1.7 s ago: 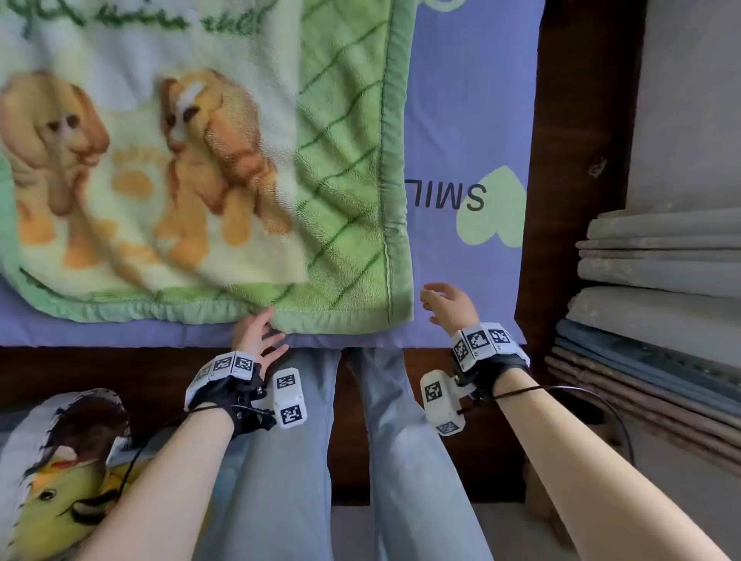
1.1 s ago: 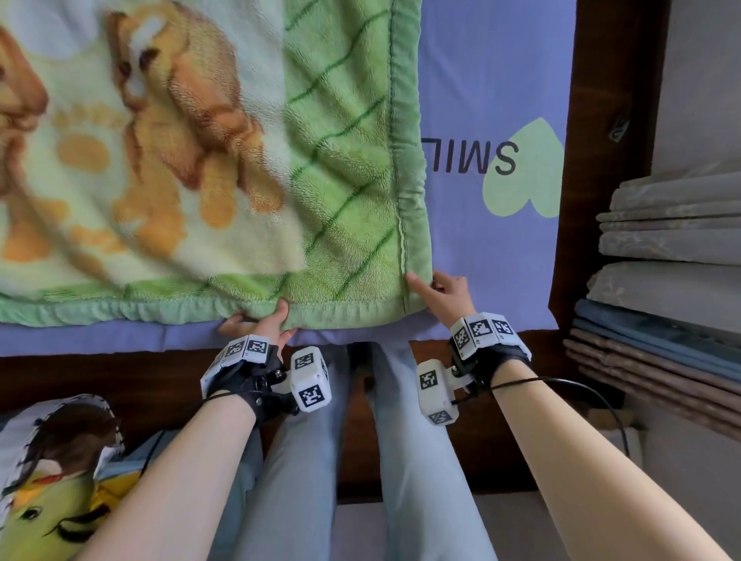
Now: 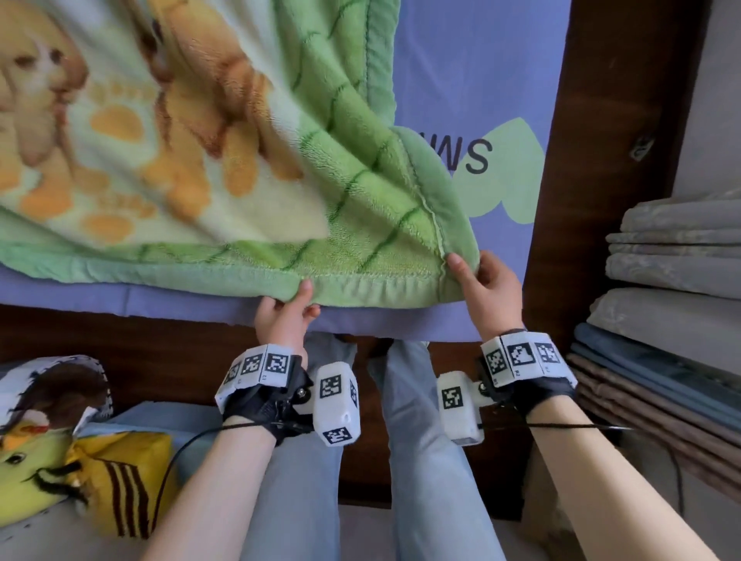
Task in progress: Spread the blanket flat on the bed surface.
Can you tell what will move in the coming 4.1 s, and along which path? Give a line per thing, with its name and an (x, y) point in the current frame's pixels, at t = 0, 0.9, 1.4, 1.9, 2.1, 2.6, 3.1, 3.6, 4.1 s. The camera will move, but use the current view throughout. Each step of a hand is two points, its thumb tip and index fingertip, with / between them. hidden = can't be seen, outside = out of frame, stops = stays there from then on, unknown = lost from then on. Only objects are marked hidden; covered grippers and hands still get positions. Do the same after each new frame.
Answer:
green puppy-print blanket: (214, 150) (278, 171) (244, 152) (244, 152) (244, 152) (244, 152) (145, 73) (119, 81) (62, 66)
left hand: (307, 282)/(292, 300) (354, 308)/(358, 340) (273, 305)/(288, 330) (101, 333)/(120, 352) (57, 338)/(73, 355) outside/(1, 285) outside outside outside
right hand: (453, 254)/(460, 276) (507, 295)/(524, 291) (426, 276)/(427, 284) (248, 268)/(255, 275) (180, 256)/(184, 262) (16, 199)/(63, 201) outside outside outside

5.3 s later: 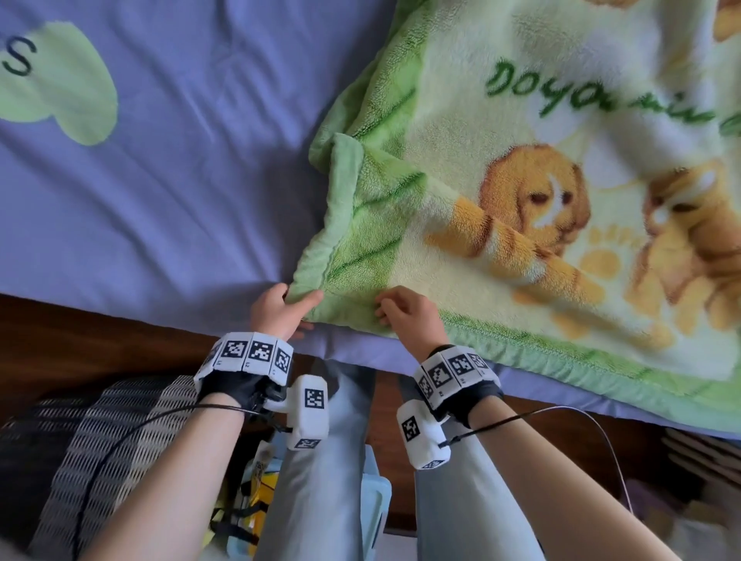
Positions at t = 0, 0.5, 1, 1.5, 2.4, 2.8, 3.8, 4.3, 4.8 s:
green puppy-print blanket: (544, 197) (564, 212) (551, 223) (551, 229) (548, 204) (548, 204) (548, 204) (548, 204) (569, 149)
left hand: (322, 291)/(306, 301) (339, 313)/(329, 316) (312, 317)/(314, 337) (307, 324)/(302, 345) (503, 322)/(504, 307) (533, 310)/(520, 299) (619, 220)/(617, 237) (658, 178)/(632, 179) (701, 164)/(688, 181)
right hand: (389, 304)/(376, 304) (493, 333)/(478, 362) (564, 361)/(551, 379) (554, 373)/(543, 402) (617, 351)/(602, 357) (686, 359)/(670, 359) (704, 269)/(692, 269) outside outside

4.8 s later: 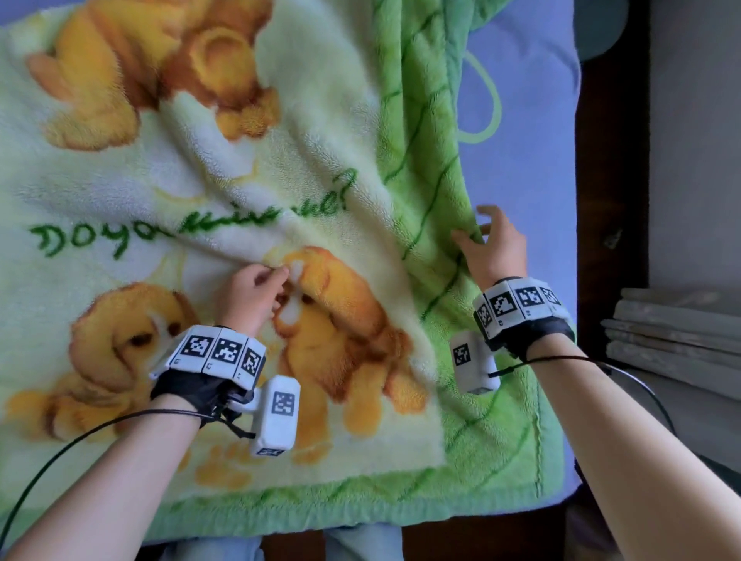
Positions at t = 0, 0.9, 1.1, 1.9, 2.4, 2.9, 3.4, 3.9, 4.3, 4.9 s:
green puppy-print blanket: (249, 243) (279, 238) (286, 238) (301, 234) (314, 222) (319, 217) (313, 209) (284, 239) stops
left hand: (286, 264)/(287, 281) (326, 276)/(324, 251) (326, 278)/(327, 252) (310, 193)/(312, 159) (328, 188)/(327, 169) (325, 197)/(316, 170) (330, 220)/(322, 165) (245, 250)/(261, 233) (118, 352)/(130, 338) outside
right hand: (456, 229)/(474, 207) (515, 263)/(525, 258) (540, 267)/(545, 275) (532, 277)/(554, 247) (518, 198)/(536, 178) (460, 113)/(476, 105) (491, 126)/(543, 80) (404, 248)/(419, 213) (332, 311)/(335, 300) (155, 337)/(161, 318)

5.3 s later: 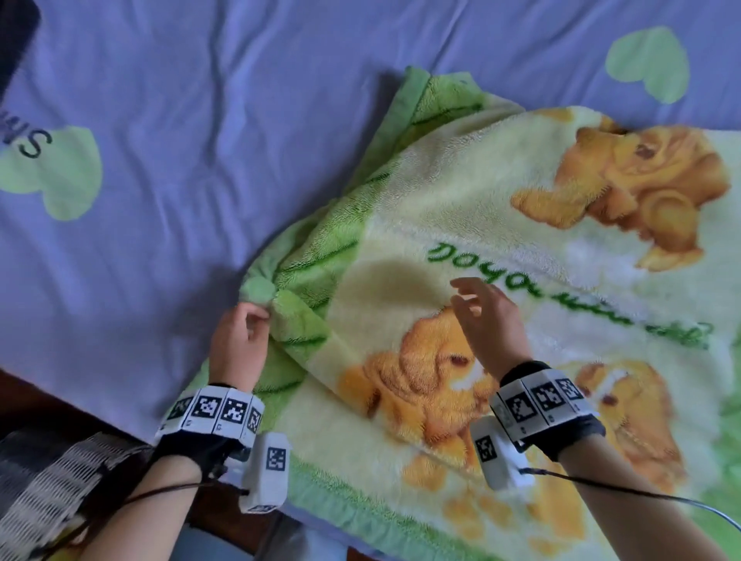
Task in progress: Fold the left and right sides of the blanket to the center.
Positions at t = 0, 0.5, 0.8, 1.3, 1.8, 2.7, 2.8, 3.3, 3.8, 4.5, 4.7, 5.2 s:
green puppy-print blanket: (521, 301) (501, 321) (499, 330) (522, 356) (517, 382) (525, 374) (500, 394) (517, 382) (513, 412) (508, 392) (502, 391) (506, 383)
left hand: (258, 324)/(261, 316) (270, 318)/(262, 315) (266, 320)/(257, 320) (294, 310)/(277, 336) (412, 271)/(384, 245) (426, 363)/(429, 344) (431, 376)/(437, 358) (445, 460)/(453, 444) (479, 474)/(451, 433) (411, 396)/(463, 383) (466, 423)/(470, 361) (500, 470)/(474, 449)
right hand: (456, 295)/(454, 281) (465, 163)/(472, 113) (445, 199)/(460, 169) (445, 323)/(452, 318) (450, 383)/(464, 369) (532, 368)/(520, 400) (574, 343)/(547, 378) (446, 363)/(474, 352) (477, 346)/(493, 389) (566, 397)/(582, 314) (557, 368)/(538, 341) (577, 288)/(587, 287)

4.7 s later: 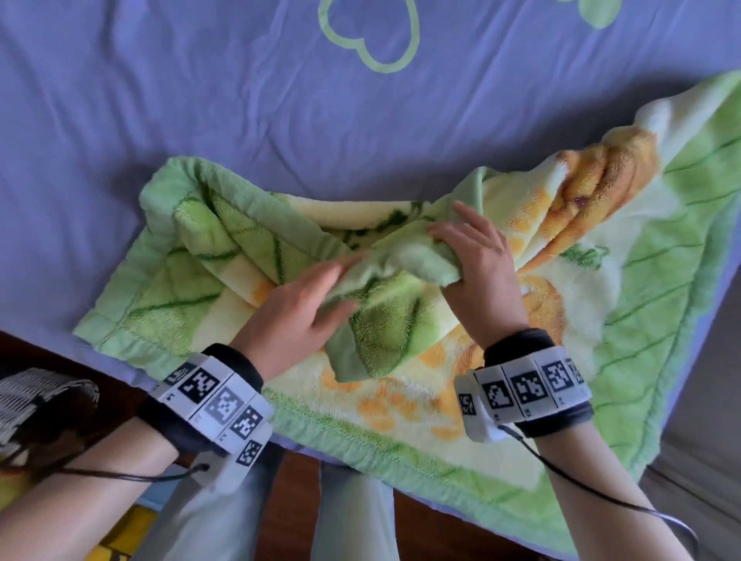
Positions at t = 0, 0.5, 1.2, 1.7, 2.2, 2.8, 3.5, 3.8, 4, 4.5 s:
green puppy-print blanket: (434, 318) (435, 305) (434, 254) (420, 250) (383, 269) (373, 284) (387, 292) (388, 299) (379, 302) (384, 298)
left hand: (357, 311)/(362, 254) (391, 356)/(373, 342) (266, 147)/(279, 146) outside (170, 165)/(194, 210) (183, 303)/(188, 308) (143, 300)/(139, 312) (97, 304)/(79, 309) (70, 310)/(49, 325) (101, 328)/(86, 341)
right hand: (444, 263)/(430, 239) (450, 173)/(462, 175) (530, 45)/(548, 72) (318, 190)/(332, 172) (257, 222)/(279, 237) (219, 335)/(209, 290) (372, 312)/(371, 313) (319, 393)/(318, 377) (275, 400)/(278, 383) (275, 401)/(286, 375)

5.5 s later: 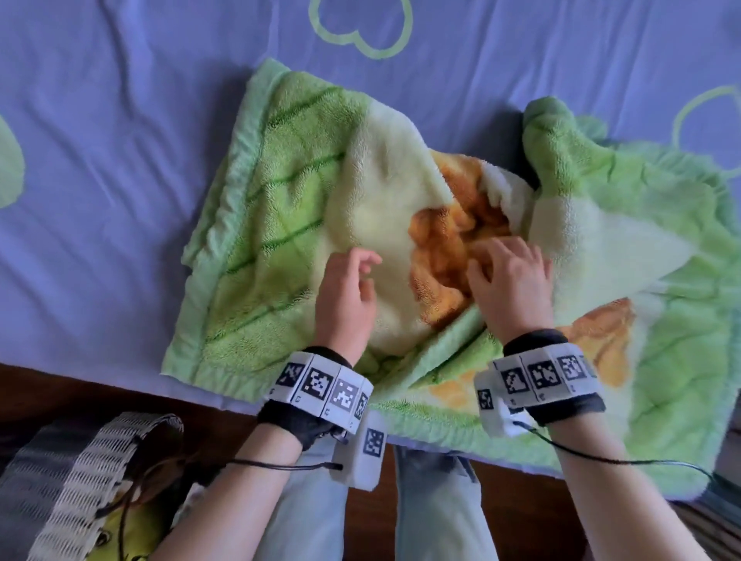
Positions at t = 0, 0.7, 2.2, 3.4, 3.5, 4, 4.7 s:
green puppy-print blanket: (452, 278) (498, 290) (552, 333) (564, 328) (609, 338) (614, 347) (589, 329)
left hand: (361, 281)/(372, 258) (495, 328)/(492, 280) (583, 423)/(587, 417) (639, 328)/(618, 303) (655, 319)/(635, 295) (677, 363)/(667, 311) (560, 449)/(576, 421)
right hand: (479, 259)/(481, 249) (649, 305)/(657, 293) outside (721, 455)/(704, 458) (719, 457)/(713, 460) (693, 484)/(691, 489) (715, 469)/(713, 476)

